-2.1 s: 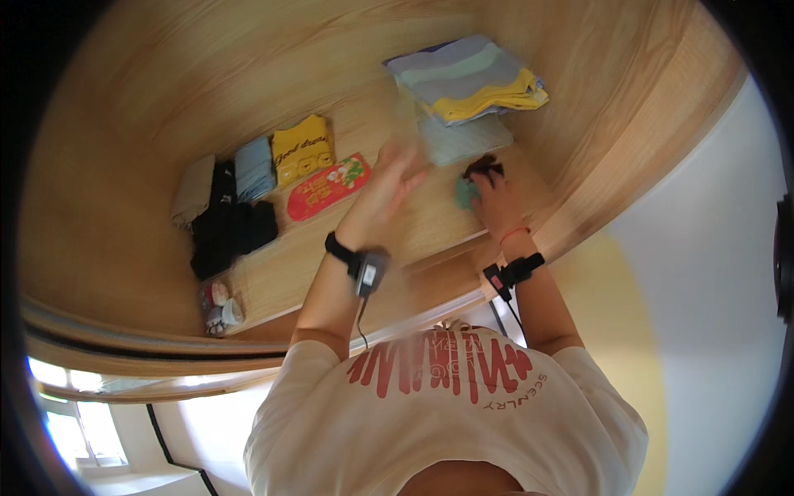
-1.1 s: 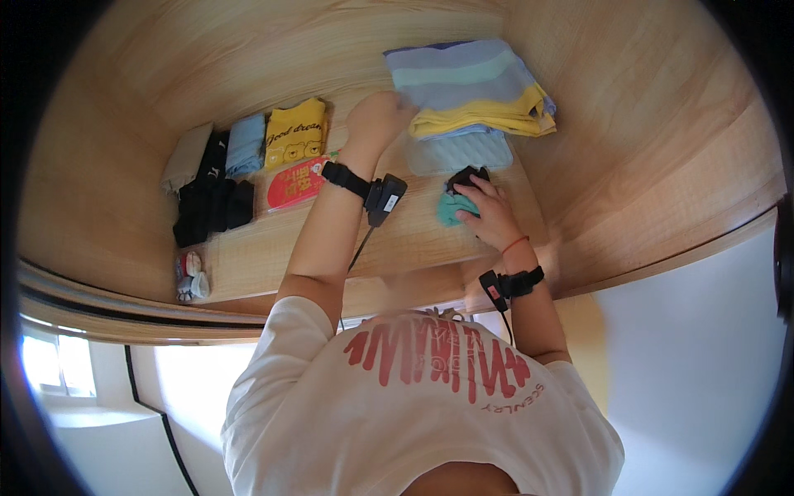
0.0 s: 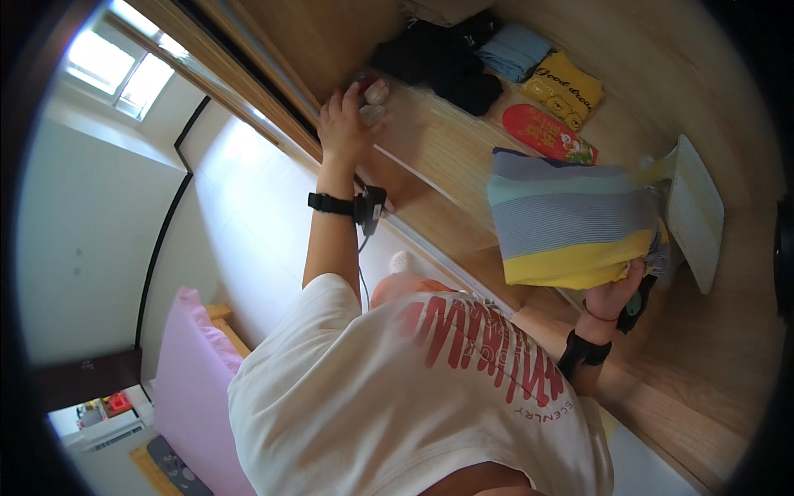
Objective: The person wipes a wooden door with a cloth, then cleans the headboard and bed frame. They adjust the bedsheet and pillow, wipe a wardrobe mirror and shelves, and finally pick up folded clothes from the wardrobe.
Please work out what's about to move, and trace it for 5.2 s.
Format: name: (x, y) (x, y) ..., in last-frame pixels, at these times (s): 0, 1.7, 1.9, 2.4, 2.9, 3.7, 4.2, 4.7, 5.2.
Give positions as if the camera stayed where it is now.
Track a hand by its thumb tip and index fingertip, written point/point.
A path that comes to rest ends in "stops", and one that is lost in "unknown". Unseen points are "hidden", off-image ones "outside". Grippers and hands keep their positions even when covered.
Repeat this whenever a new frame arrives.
striped grey and yellow folded cloth: (573, 221) (603, 203) (618, 211) (625, 196) (576, 197) (625, 220) (639, 189) (614, 220) (622, 197)
bunch of patterned rolled socks: (370, 97) (644, 187) (655, 201) (665, 192) (613, 171) (667, 204) (666, 206) (664, 209) (670, 176)
bunch of black rolled socks: (469, 84) (540, 88) (579, 102) (665, 219) (629, 203) (658, 223) (692, 224) (691, 241) (697, 221)
row of black rolled socks: (407, 56) (407, 56) (407, 56) (407, 56) (449, 38) (612, 122) (694, 222) (668, 225) (673, 203)
red packet of insoles: (547, 134) (547, 134) (547, 134) (547, 134) (547, 134) (547, 134) (547, 134) (547, 134) (567, 129)
left hand: (386, 117)/(362, 86) (524, 106)/(531, 94) (571, 120)/(577, 118) (641, 233)/(650, 231) (456, 85)/(455, 61) (594, 142)/(599, 140) (671, 237)/(678, 231) (623, 70)/(580, 46) (630, 99)/(614, 100)
right hand: (614, 254)/(619, 233) (645, 231)/(631, 220) (652, 239)/(644, 230) (674, 253)/(655, 227) (655, 240)/(639, 222) (674, 255)/(667, 239) (681, 255)/(670, 235) (670, 268)/(665, 255) (677, 247)/(670, 234)

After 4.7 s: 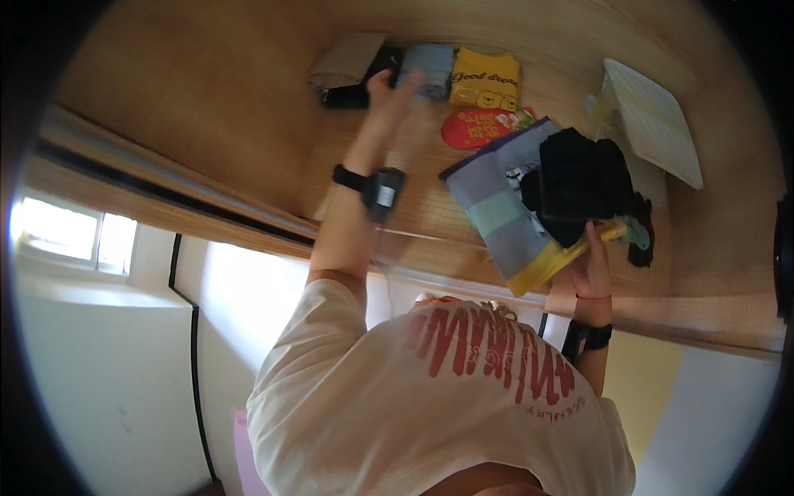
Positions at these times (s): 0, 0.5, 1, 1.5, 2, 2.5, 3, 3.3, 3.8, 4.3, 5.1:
striped grey and yellow folded cloth: (509, 208) (510, 180) (530, 164) (498, 175) (509, 190) (551, 185) (561, 222) (583, 254) (604, 284) (582, 245) (660, 227)
bunch of patterned rolled socks: (521, 186) (519, 153) (540, 142) (510, 146) (522, 159) (559, 160) hidden hidden hidden hidden hidden
bunch of black rolled socks: (608, 180) (608, 151) (629, 142) (608, 143) (625, 156) (645, 165) (645, 176) (606, 165) (636, 186) (604, 143) (666, 137)
row of black rolled socks: (571, 180) (570, 160) (581, 153) (567, 152) (577, 161) (596, 159) (601, 168) (617, 182) (650, 197) (629, 160) (683, 152)
red packet of insoles: (484, 126) (486, 115) (501, 54) (486, 71) (429, 49) (444, 52) (486, 50) (514, 122) (550, 136) (536, 120) (592, 110)
yellow bear-print shirt: (485, 81) (485, 81) (485, 81) (453, 55) (450, 96) (460, 96) (510, 111) (528, 181) (560, 194) (561, 184) (597, 177)
left hand: (420, 75)/(391, 72) (469, 82)/(466, 87) (493, 50)/(496, 55) (480, 69)/(468, 62) (429, 50)/(415, 49) (467, 56)/(461, 51) (515, 56)/(520, 58) (539, 140)/(544, 140) (586, 172)/(585, 165) (542, 135)/(540, 122) (611, 130)/(603, 121)
right hand: (590, 225)/(585, 210) (591, 197)/(584, 185) (613, 187)/(605, 177) (591, 193)/(580, 182) (610, 209)/(596, 196) (630, 205)/(624, 194) (632, 214)/(622, 201) (640, 222)/(625, 207) (654, 241)/(638, 224) (626, 202)/(610, 192) (688, 193)/(669, 178)

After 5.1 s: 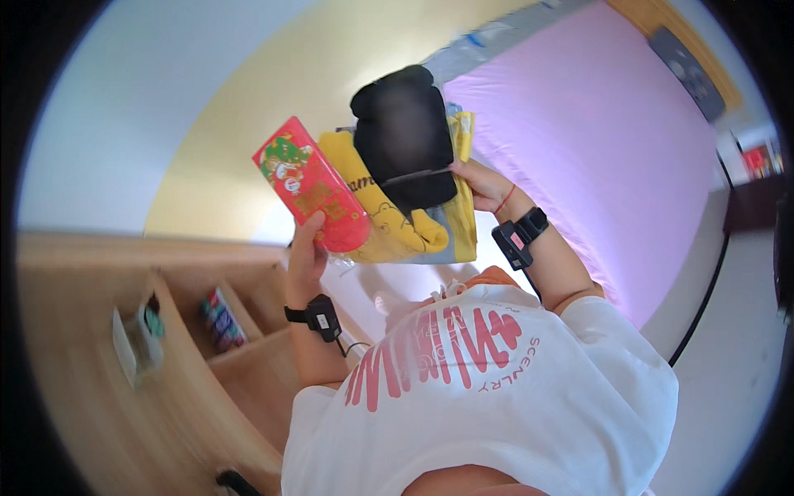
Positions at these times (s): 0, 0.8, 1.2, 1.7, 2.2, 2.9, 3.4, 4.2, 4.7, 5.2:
striped grey and yellow folded cloth: (447, 229) (416, 187) (399, 196) stops
bunch of black rolled socks: (372, 143) (394, 122) (359, 165) stops
row of black rolled socks: (407, 126) (406, 110) (333, 104) stops
red packet of insoles: (311, 185) (349, 132) (292, 177) stops
yellow bear-print shirt: (378, 211) (388, 157) (338, 203) stops
stack of beige and black folded clothes: (179, 269) (179, 269) (179, 269) (179, 269) (179, 269) (179, 269) (201, 285) (260, 239) (252, 253) (240, 270)
left hand: (320, 214)/(321, 194) (351, 145)/(344, 137) (315, 241)/(306, 229) (338, 282)/(347, 276) (247, 306)/(250, 291) (211, 340)/(190, 333) (191, 340)/(166, 331) (201, 303)/(214, 291) (185, 336)/(190, 318) (177, 346)/(178, 325)
right hand: (449, 160)/(423, 160) (430, 135)/(427, 126) (418, 223)/(413, 207) (377, 267)/(363, 269) (313, 294)/(309, 295) (223, 294)/(229, 297) (226, 301)/(232, 313) (233, 260)/(238, 256) (207, 298)/(202, 281) (193, 303)/(195, 302)

